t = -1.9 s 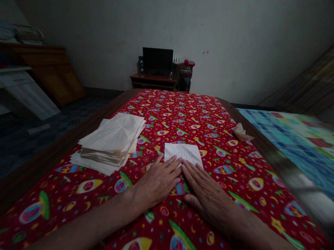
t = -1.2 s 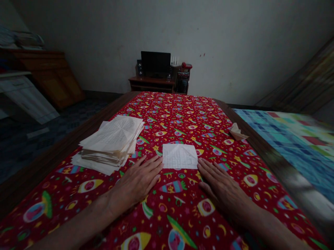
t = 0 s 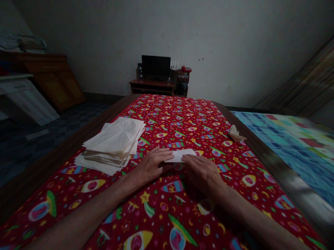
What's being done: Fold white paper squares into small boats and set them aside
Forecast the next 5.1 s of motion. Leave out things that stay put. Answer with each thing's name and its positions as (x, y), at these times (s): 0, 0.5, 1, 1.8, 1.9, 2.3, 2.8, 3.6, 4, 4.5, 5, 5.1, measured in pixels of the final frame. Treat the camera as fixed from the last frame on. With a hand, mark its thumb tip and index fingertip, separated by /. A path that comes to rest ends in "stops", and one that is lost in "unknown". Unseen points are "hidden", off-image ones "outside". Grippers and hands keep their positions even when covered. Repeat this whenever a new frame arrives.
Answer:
white folded paper sheet: (180, 156) (181, 162) (184, 162) (181, 164) (181, 164) (181, 159) stops
left hand: (172, 167)/(175, 157) (168, 150)/(166, 153) (177, 190)/(186, 162) (172, 170)/(179, 168) (173, 170)/(178, 169) (171, 164)/(168, 166) (172, 157)/(167, 161) (175, 160)/(180, 156) (182, 173)/(187, 164) stops
right hand: (188, 165)/(181, 163) (191, 158)/(195, 168) (192, 158)/(200, 168) (199, 174)/(190, 169) (197, 173)/(190, 171) (194, 167)/(195, 173) (192, 163)/(196, 169) (193, 162)/(196, 168) (192, 161)/(197, 169) (193, 162)/(195, 164) (187, 185)/(182, 167) (188, 184)/(183, 168)

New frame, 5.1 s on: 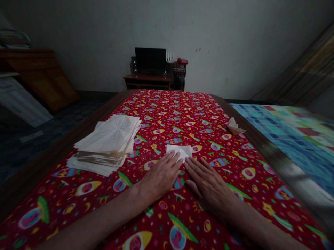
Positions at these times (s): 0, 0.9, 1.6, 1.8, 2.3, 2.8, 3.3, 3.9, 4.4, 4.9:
white folded paper sheet: (180, 153) (179, 154) (180, 154) (180, 154) (181, 154) (179, 168) (179, 164) (179, 162) stops
left hand: (180, 171)/(185, 161) (168, 167)/(172, 161) (176, 165)/(178, 152) (171, 165)/(172, 154) (167, 162)/(173, 146) (176, 180)/(176, 179) (176, 178)/(175, 183) (171, 174)/(168, 180) (171, 175)/(167, 180) (174, 177)/(182, 171)
right hand: (188, 181)/(182, 164) (193, 177)/(187, 165) (188, 166)/(186, 151) (191, 161)/(189, 150) (193, 158)/(194, 158) (195, 184)/(191, 183) (192, 177)/(191, 181) (191, 175)/(190, 177) (190, 172)/(192, 175) (190, 172)/(192, 175)

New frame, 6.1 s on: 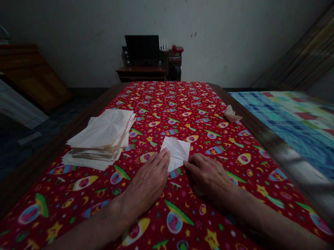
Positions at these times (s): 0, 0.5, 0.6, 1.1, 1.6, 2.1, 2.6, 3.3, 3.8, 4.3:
white folded paper sheet: (174, 153) (173, 153) (173, 152) (173, 154) (174, 154) (190, 164) (189, 163) (184, 160) (182, 160) (181, 158)
left hand: (167, 172)/(172, 158) (170, 180)/(179, 169) (166, 181)/(175, 171) (164, 185)/(172, 177) (166, 179)/(171, 177) (173, 164)/(175, 163) (170, 176)/(182, 170) stops
right hand: (191, 172)/(186, 168) (192, 173)/(183, 168) (191, 173)/(184, 168) (190, 169)/(184, 167) (183, 141)/(180, 136) (202, 160)/(199, 162) (208, 174)/(198, 167) (196, 173)/(194, 176) (187, 163)/(192, 167) (187, 162)/(193, 166)

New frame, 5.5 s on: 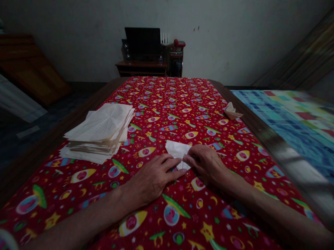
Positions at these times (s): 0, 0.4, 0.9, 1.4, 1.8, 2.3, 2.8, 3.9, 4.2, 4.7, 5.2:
left hand: (172, 176)/(188, 171) (172, 177)/(187, 171) (173, 179)/(188, 171) (173, 179)/(187, 171) (174, 178)/(188, 171) (174, 180)/(187, 172) (170, 170)/(186, 169) (167, 169)/(182, 162) (167, 167)/(182, 159) (180, 160)/(182, 159) (175, 152)/(179, 140)
right hand: (186, 158)/(190, 161) (187, 159)/(190, 160) (186, 159)/(189, 159) (190, 154)/(193, 158) (196, 176)/(186, 167) (200, 182)/(192, 163) (195, 183)/(182, 171) (197, 181)/(182, 168) (195, 175)/(185, 162) (193, 163)/(191, 165) (194, 158)/(196, 148)

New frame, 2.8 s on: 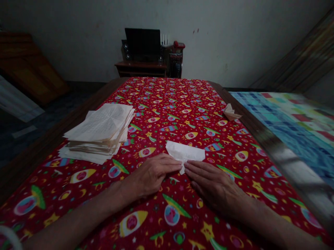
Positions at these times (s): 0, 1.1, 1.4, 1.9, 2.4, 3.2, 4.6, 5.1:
left hand: (169, 170)/(186, 169) (167, 169)/(182, 163) (167, 168)/(181, 160) (179, 161)/(182, 159) (175, 153)/(179, 140) (175, 152)/(177, 144) (171, 155)/(178, 153) (171, 169)/(191, 160)
right hand: (195, 183)/(182, 172) (196, 181)/(182, 168) (195, 175)/(185, 162) (192, 163)/(190, 165) (194, 158)/(195, 148) (196, 156)/(198, 153) (202, 166)/(194, 160) (197, 167)/(193, 165)

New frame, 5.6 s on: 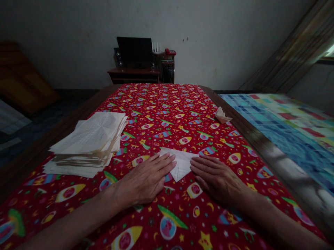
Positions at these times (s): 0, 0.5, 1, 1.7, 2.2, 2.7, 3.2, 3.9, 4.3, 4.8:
white folded paper sheet: (179, 162) (178, 162) (179, 161) (180, 149) (177, 160) (178, 158) (176, 157) (179, 156) (178, 155) (177, 154)
left hand: (163, 179)/(177, 165) (163, 163)/(165, 160) (166, 159)/(169, 147) (166, 146)/(165, 149) (164, 164)/(165, 165) (166, 166)/(168, 167) (164, 155)/(161, 159) (168, 162)/(180, 158) (169, 173)/(185, 161) (177, 179)/(185, 163)
right hand: (198, 177)/(187, 170) (194, 166)/(198, 169) (191, 166)/(195, 155) (198, 152)/(197, 154) (194, 167)/(192, 167) (194, 167)/(192, 170) (193, 159)/(195, 164) (192, 159)/(195, 163) (192, 159)/(194, 163) (196, 174)/(182, 163)

